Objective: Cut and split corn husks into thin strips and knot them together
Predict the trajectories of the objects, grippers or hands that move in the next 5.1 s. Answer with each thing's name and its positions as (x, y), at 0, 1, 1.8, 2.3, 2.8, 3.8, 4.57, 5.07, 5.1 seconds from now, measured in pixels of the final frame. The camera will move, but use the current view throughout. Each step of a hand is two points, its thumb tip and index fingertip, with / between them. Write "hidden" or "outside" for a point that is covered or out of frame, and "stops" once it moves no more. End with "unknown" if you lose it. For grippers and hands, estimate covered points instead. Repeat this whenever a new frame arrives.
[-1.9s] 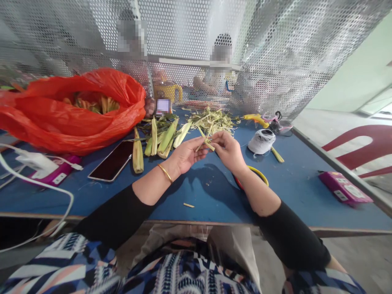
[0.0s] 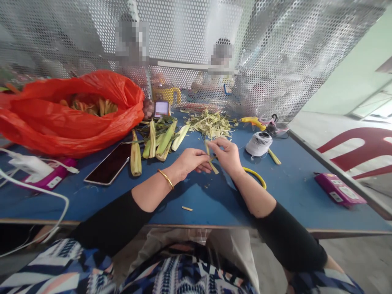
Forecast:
knotted corn husk cross: (210, 159) (197, 145) (204, 155) (210, 159) stops
long green corn husk leaf: (274, 157) (274, 157) (284, 144) (196, 116) (203, 128) (208, 127) (211, 121) (224, 121) (228, 120)
left hand: (212, 157)/(210, 162) (202, 144)/(198, 143) (207, 158)/(204, 156) (218, 126)/(207, 133) (213, 137)/(206, 140) (209, 140)/(203, 138) (213, 142)/(207, 146) stops
right hand: (210, 144)/(210, 149) (206, 152)/(211, 162) (287, 155)/(282, 158) (216, 136)/(214, 143) (208, 146)/(209, 151) (212, 143)/(214, 145) (224, 140)/(225, 143) (248, 126)/(245, 130) (251, 125)/(247, 128)

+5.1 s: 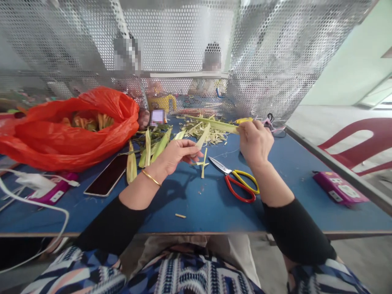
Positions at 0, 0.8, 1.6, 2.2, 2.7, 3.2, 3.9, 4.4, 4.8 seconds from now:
long green corn husk leaf: (217, 125) (272, 155) stops
pale tapered corn husk strip: (203, 137) (189, 134) (192, 150) (201, 144) (213, 140) (188, 147) (193, 130) (199, 136) (202, 136)
red and yellow handled scissors: (235, 179) (235, 179) (235, 179) (235, 179) (235, 179) (230, 175) (217, 142) (220, 152) (223, 150)
left hand: (203, 150)/(197, 152) (197, 150)/(189, 147) (194, 145)/(192, 149) (183, 131)/(178, 119) (214, 145)/(214, 147) (203, 133)/(199, 133) (197, 131)/(194, 130) (202, 139)/(200, 137) (202, 138)/(199, 138)
right hand: (240, 129)/(237, 132) (276, 136)/(275, 141) (198, 152)/(203, 155) (217, 141)/(217, 145) (219, 141)/(218, 146) (244, 186)/(234, 170) (212, 148)/(216, 141) (212, 154)/(212, 154) (214, 151)/(216, 155)

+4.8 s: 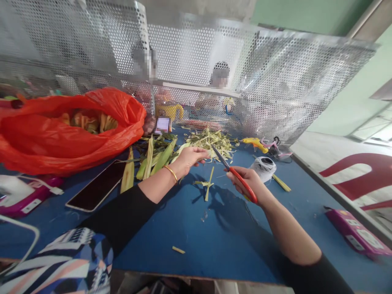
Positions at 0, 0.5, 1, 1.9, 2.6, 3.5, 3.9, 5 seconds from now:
pale tapered corn husk strip: (209, 154) (199, 171) (199, 176) (207, 142) (199, 146) (212, 152) (200, 148) (219, 149)
red and yellow handled scissors: (234, 174) (232, 179) (245, 194) stops
left hand: (210, 155)/(207, 155) (211, 152)/(212, 151) (209, 166)/(207, 164) (213, 160)/(212, 165) (204, 168)/(199, 167) (207, 170)/(202, 168) (204, 170)/(200, 167) (204, 170)/(203, 168)
right hand: (224, 173)/(223, 175) (233, 179)/(236, 180) (213, 154)/(214, 157) (210, 170)/(202, 174) (203, 169)/(202, 175) (207, 168)/(208, 173) (208, 168)/(208, 169) (206, 170)/(206, 174)

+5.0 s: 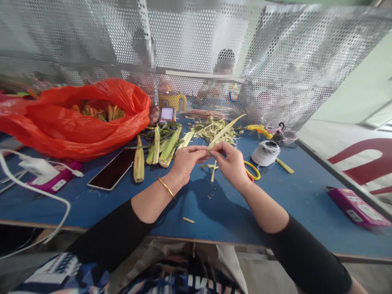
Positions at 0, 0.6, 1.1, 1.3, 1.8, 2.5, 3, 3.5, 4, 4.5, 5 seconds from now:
pale tapered corn husk strip: (224, 131) (201, 129) (201, 138) (197, 135) (190, 139) (202, 131) (205, 133) (204, 134) (199, 133) (204, 132) (209, 133)
right hand: (212, 152)/(212, 155) (212, 150)/(217, 146) (213, 150)/(218, 146) (213, 151)/(217, 147) (215, 153)/(209, 157) (211, 152)/(210, 156) (212, 154)/(214, 153) (211, 153)/(215, 152) (210, 152)/(209, 155) (212, 152)/(213, 153) (213, 152)/(216, 146)

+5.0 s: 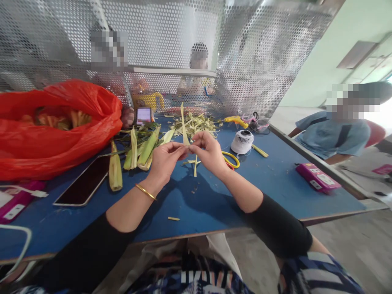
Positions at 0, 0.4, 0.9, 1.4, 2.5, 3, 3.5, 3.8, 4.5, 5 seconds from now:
pale tapered corn husk strip: (184, 129) (179, 129) (188, 130) (182, 130) (183, 132) (181, 136) (184, 135) (183, 137) (185, 137) (183, 134)
right hand: (191, 147)/(194, 141) (189, 148)/(188, 150) (190, 146)/(193, 143) (189, 148)/(189, 151) (188, 149)/(189, 150) (188, 150)/(188, 154) (188, 149)/(191, 149) (189, 148)/(187, 151) (190, 147)/(193, 147) (191, 146)/(192, 149)

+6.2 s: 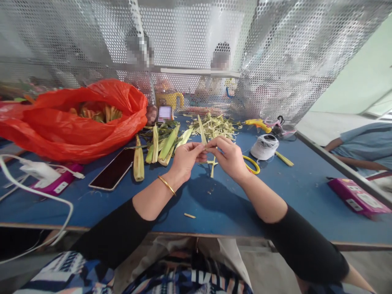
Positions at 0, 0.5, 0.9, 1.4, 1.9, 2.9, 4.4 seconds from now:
pale tapered corn husk strip: (203, 133) (204, 135) (207, 137) (205, 137) (209, 138) (203, 141) (205, 130)
red and yellow handled scissors: (247, 165) (247, 165) (247, 165) (247, 165) (247, 165) (247, 165) (236, 161)
left hand: (206, 144)/(204, 148) (206, 147)/(205, 148) (207, 148)/(208, 149) (206, 147)/(206, 148) (208, 149)/(209, 149) (205, 146)/(204, 150) (204, 133)/(202, 136)
right hand: (210, 147)/(207, 152) (210, 148)/(209, 151) (211, 148)/(214, 147) (210, 148)/(209, 151) (211, 147)/(215, 146) (208, 149)/(209, 153) (245, 167)/(243, 160)

